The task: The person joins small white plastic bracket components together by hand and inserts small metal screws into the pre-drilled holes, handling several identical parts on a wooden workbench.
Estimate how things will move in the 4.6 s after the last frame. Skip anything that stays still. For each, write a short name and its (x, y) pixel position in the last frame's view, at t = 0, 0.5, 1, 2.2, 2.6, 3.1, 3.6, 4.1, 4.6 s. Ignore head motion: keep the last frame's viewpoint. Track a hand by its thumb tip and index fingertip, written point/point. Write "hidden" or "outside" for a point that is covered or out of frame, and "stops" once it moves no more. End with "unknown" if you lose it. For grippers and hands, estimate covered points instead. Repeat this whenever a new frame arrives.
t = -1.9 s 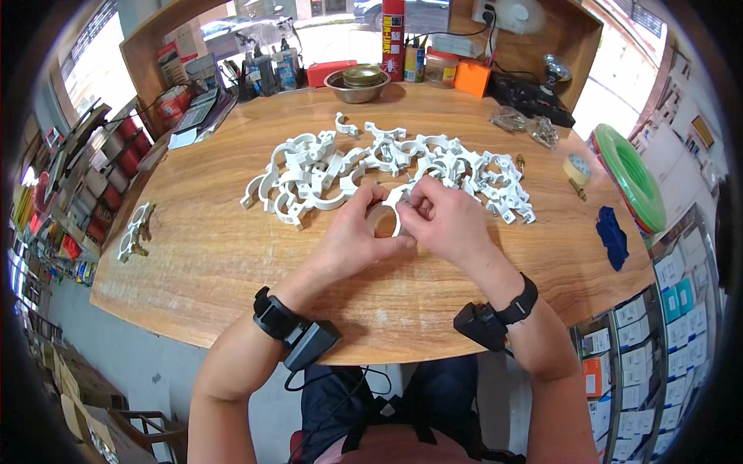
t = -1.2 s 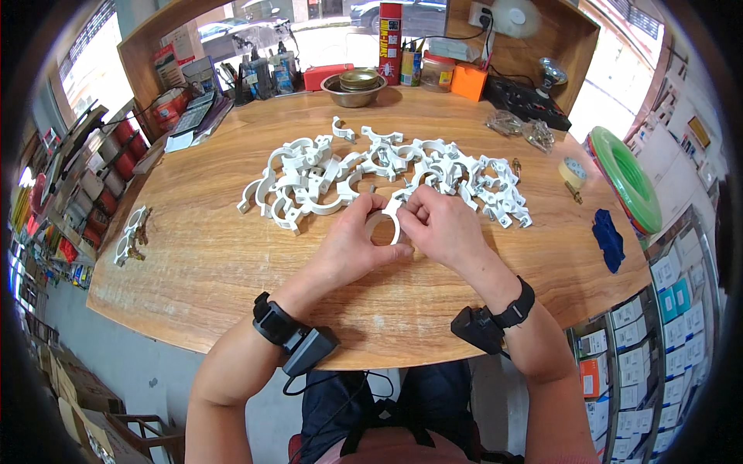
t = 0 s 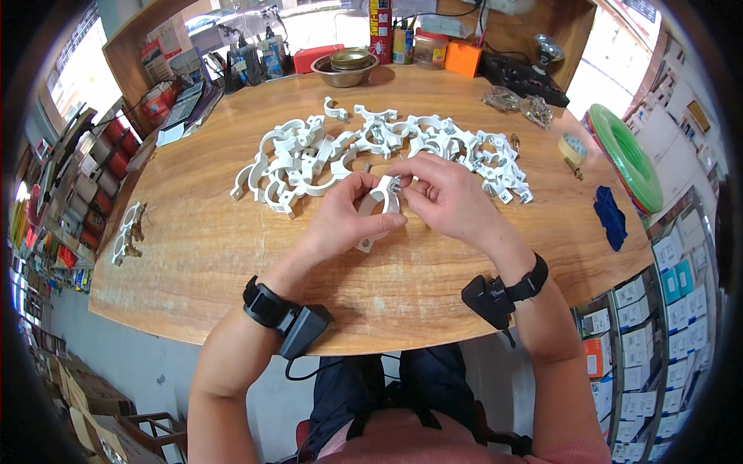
white plastic ring pipe clamp: (378, 209) (376, 215) (381, 210) (392, 205) stops
small silver screw: (396, 187) (395, 189) (399, 183) hidden (411, 184) hidden hidden hidden (406, 179)
left hand: (400, 220)/(382, 188) (397, 219)/(395, 197) (395, 226)/(394, 186) (410, 235)/(385, 182) (413, 236)/(385, 182) (411, 235)/(383, 181) (414, 235)/(385, 184) (414, 234)/(384, 183) (410, 226)/(388, 184)
right hand: (408, 189)/(399, 179) (406, 194)/(402, 182) (403, 188)/(405, 178) (409, 181)/(416, 188) (410, 181)/(416, 189) (407, 182)/(416, 187) (407, 179)/(416, 193) (407, 180)/(415, 193) (411, 185)/(409, 177)

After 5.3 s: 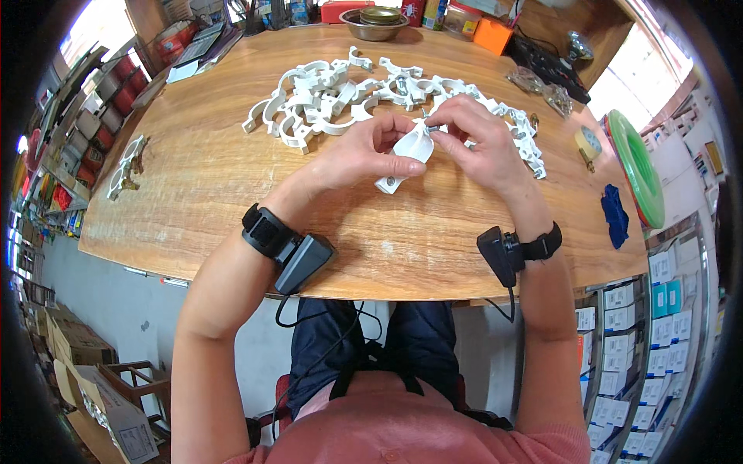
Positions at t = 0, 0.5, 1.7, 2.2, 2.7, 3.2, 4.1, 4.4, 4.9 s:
white plastic ring pipe clamp: (409, 152) (408, 154) (397, 147) (399, 149) (403, 150) (405, 150) (403, 149) (401, 150) (368, 126)
left hand: (421, 171)/(421, 136) (422, 179)/(419, 140) (418, 182)/(400, 126) (415, 181)/(402, 125) (420, 183)/(404, 124) (422, 182)/(402, 124) (424, 182)/(403, 124) (422, 185)/(399, 127) (360, 99)/(382, 112)
right hand: (436, 135)/(435, 124) (437, 141)/(440, 129) (422, 128)/(425, 140) (425, 128)/(427, 140) (425, 130)/(429, 141) (427, 127)/(431, 145) (425, 130)/(427, 143) (426, 129)/(427, 148) (476, 84)/(469, 95)

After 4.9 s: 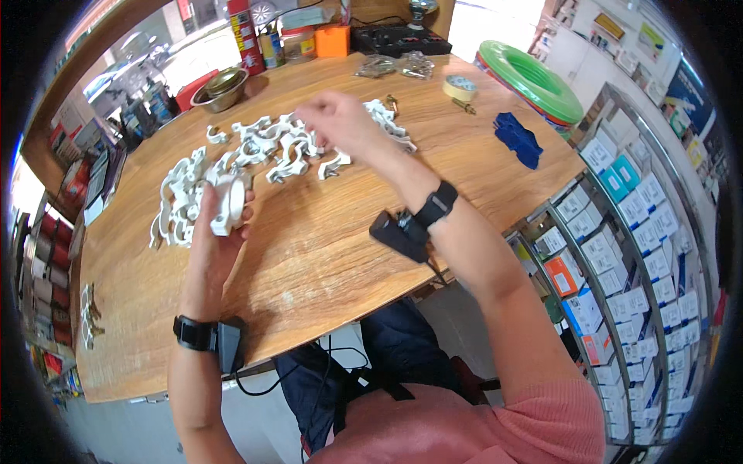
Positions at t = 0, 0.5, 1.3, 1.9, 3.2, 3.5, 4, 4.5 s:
white plastic ring pipe clamp: (228, 203) (206, 216) (227, 243) (236, 230) (237, 228) (237, 229) (244, 213) (304, 117)
brass expansion anchor bolt: (463, 106) (464, 104) (380, 88) (230, 184) (231, 183) (231, 186) (230, 169) (297, 71)
left hand: (208, 186)/(235, 183) (193, 184)/(224, 192) (225, 185)/(253, 184) (217, 183)/(232, 168) (212, 180)/(225, 183) (213, 181)/(226, 193) (211, 175)/(230, 177) (264, 184)/(276, 187)
right hand: (299, 110)/(304, 122) (461, 102)/(469, 98) (388, 81)/(392, 83) (243, 185)/(239, 169) (245, 186)/(243, 178) (248, 188)/(246, 180) (258, 163)/(251, 175) (319, 84)/(308, 91)

